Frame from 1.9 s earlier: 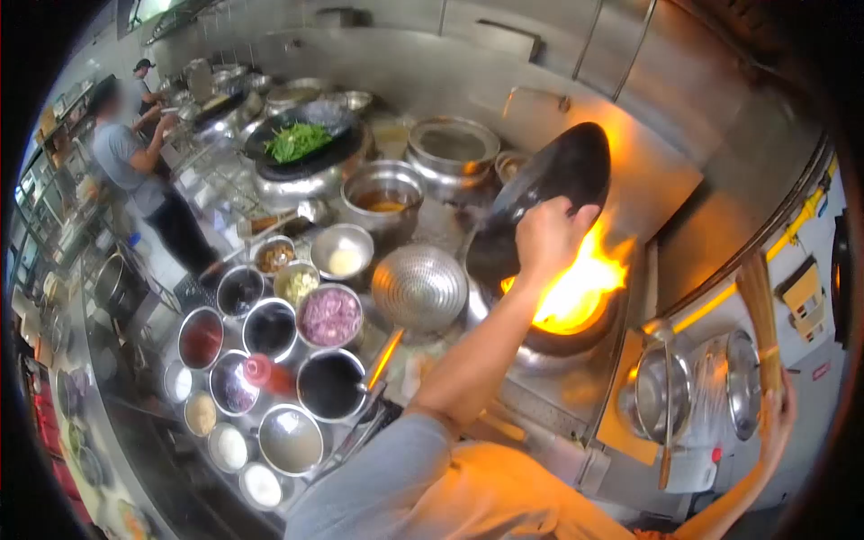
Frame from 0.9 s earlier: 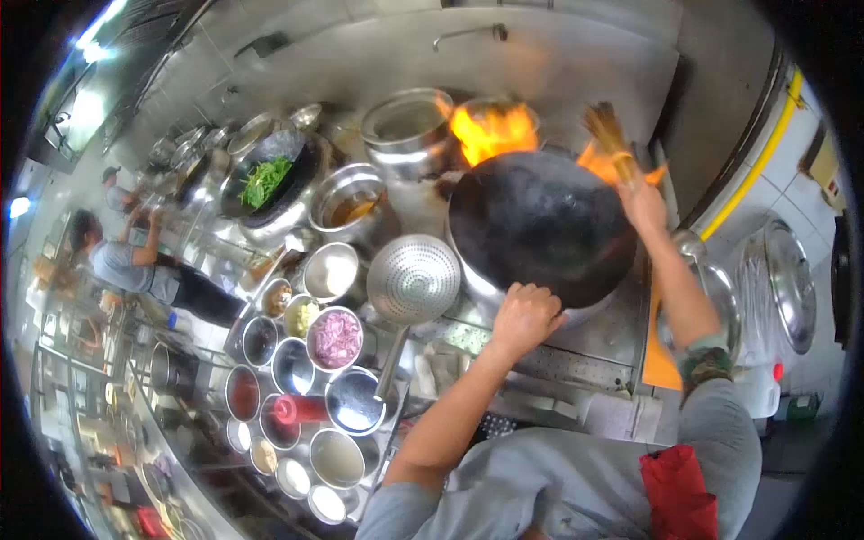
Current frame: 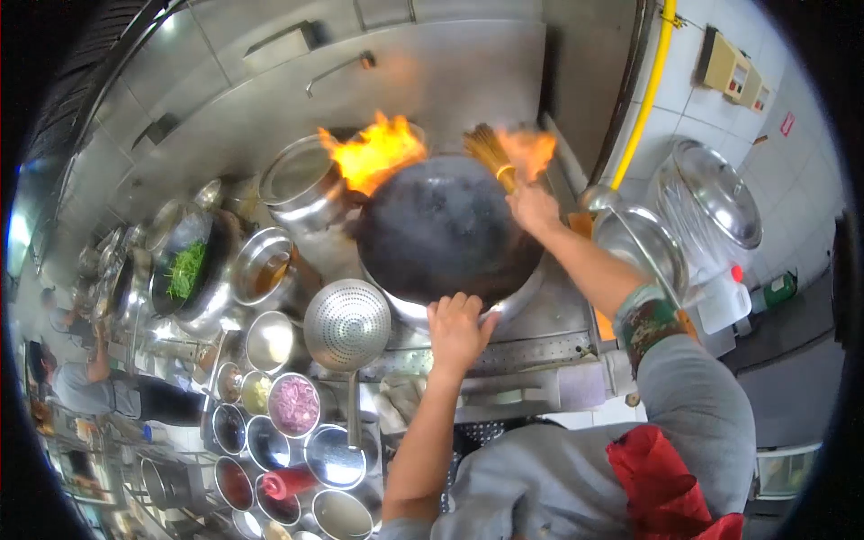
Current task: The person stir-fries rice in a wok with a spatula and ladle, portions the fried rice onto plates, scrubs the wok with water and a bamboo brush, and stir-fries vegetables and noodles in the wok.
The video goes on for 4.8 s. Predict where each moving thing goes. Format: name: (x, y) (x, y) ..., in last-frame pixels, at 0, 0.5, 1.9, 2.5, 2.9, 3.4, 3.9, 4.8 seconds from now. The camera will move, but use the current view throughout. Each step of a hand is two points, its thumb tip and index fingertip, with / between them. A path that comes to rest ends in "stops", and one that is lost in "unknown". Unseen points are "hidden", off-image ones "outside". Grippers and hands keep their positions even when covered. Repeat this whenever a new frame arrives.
bamboo wok brush: (497, 162) (530, 149) (562, 337) stops
steel ladle with wooden handle: (640, 248) (640, 248) (467, 208) (273, 280) (269, 287) (434, 244) (626, 227) (634, 244)
left hand: (495, 314)/(478, 314) (491, 324)/(478, 309) (484, 380)/(461, 347) (376, 475)/(356, 463) (364, 482)/(348, 472) (407, 461)/(394, 450) (509, 421)/(499, 408) (414, 530)/(402, 525)
right hand: (504, 203)/(516, 193) (545, 187)/(551, 174) (509, 259)/(492, 224) (304, 295)/(302, 287) (295, 291)/(299, 297) (485, 297)/(467, 260) (674, 292)/(666, 257) (306, 404)/(289, 398)

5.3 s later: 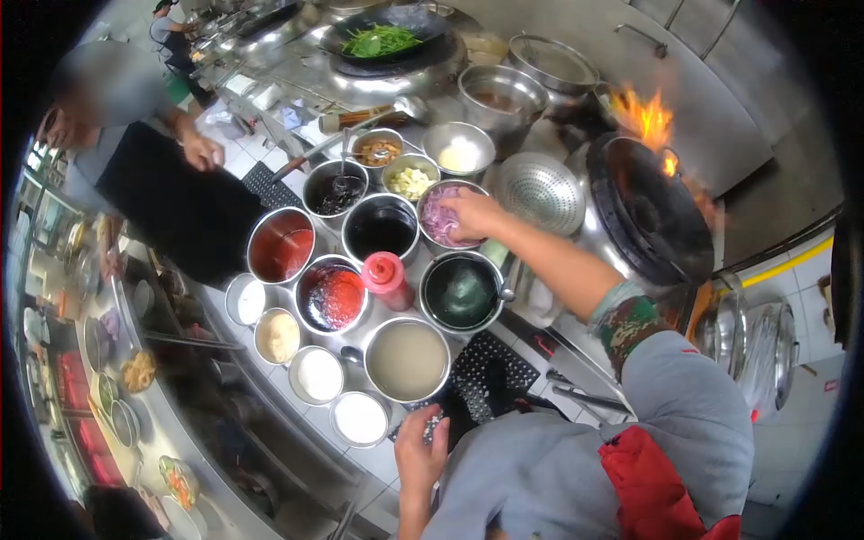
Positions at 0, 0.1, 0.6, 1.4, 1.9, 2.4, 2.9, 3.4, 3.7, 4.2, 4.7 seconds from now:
steel ladle with wooden handle: (738, 324) (738, 324) (738, 324) (738, 324) (738, 324) (738, 324) (738, 324) (738, 324) (730, 323) (740, 308) (705, 286)
handful of sliced red onion: (443, 207) (444, 207) (471, 185) (662, 207) (651, 219) (651, 219) (651, 219) (651, 219) (651, 219) hidden hidden
small steel vegetable bowl: (178, 481) (178, 481) (178, 481) (178, 481) (178, 481) (178, 481) (183, 483) (348, 411) (598, 240) (677, 194) (580, 131)
left hand: (445, 422)/(436, 411) (447, 418)/(438, 407) (466, 418)/(455, 410) (517, 385)/(508, 373) (562, 368)/(556, 354) (302, 442)/(293, 437) (190, 488)/(188, 481) unknown
right hand: (456, 237)/(443, 202) (456, 230)/(442, 204) (464, 194)/(462, 186) (662, 196)/(660, 197) (690, 207)/(690, 207) (688, 229)/(686, 217) (495, 363)/(488, 341) unknown

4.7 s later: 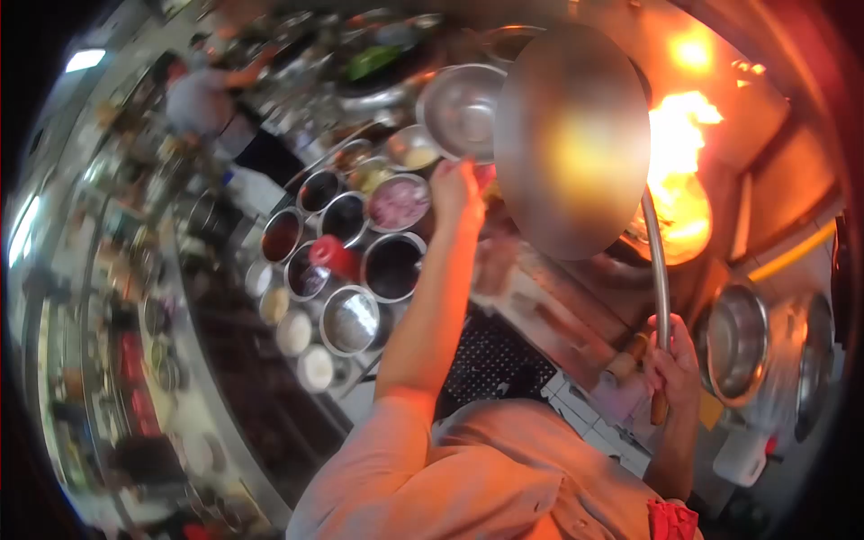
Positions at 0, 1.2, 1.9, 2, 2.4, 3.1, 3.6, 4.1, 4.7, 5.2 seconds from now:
black wok: (668, 209) (668, 209) (668, 209) (668, 209) (625, 192) (625, 189) (624, 189) (622, 193) (627, 184) (627, 184)
steel ladle with wooden handle: (659, 270) (322, 321) (665, 229) (688, 239) (696, 251) (693, 254) (691, 243) (687, 246) (756, 396) (742, 432)
small steel vegetable bowl: (466, 113) (197, 460) hidden hidden hidden hidden hidden hidden hidden hidden
left hand: (469, 153)/(468, 155) (194, 440)/(202, 436) (481, 345)/(480, 318) (559, 326)/(560, 295) (643, 277)/(637, 265) (612, 272)/(602, 267) (603, 268)/(594, 264) (595, 272)/(588, 264) (694, 329)/(689, 317) (709, 339)/(705, 338)
right hand: (655, 351)/(655, 317) (325, 375)/(330, 348) (664, 327)/(674, 286) (691, 319)/(702, 284) (733, 339)/(732, 297) (728, 328)/(725, 289) (720, 330)/(720, 290) (722, 347)/(722, 303) (722, 459)/(738, 440) (726, 472)/(736, 455)

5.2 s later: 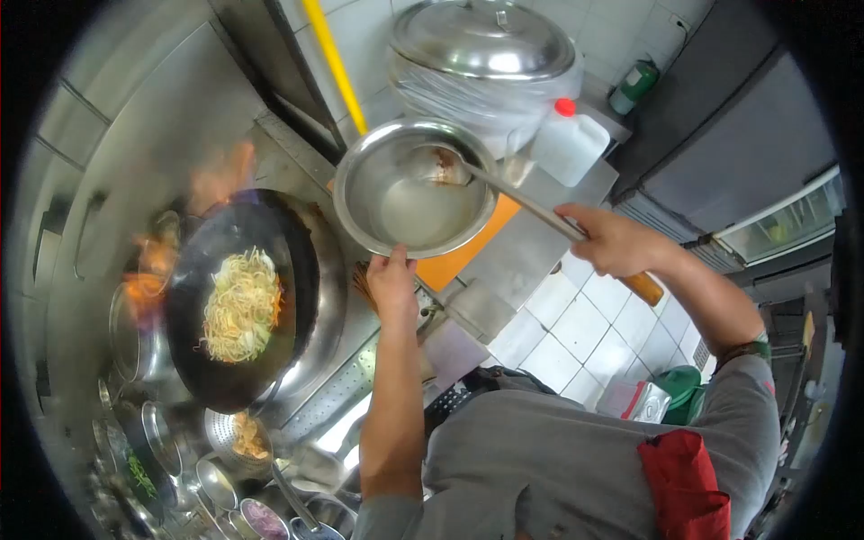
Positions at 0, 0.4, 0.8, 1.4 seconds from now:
steel ladle with wooden handle: (529, 208) (473, 234) (399, 287) (274, 320)
left hand: (399, 244)/(399, 245) (395, 297)/(390, 285) (318, 462)/(321, 446) (402, 304)/(407, 294)
right hand: (578, 251)/(561, 215) (512, 243)/(510, 250) (463, 293)/(458, 308) (332, 357)/(315, 317)

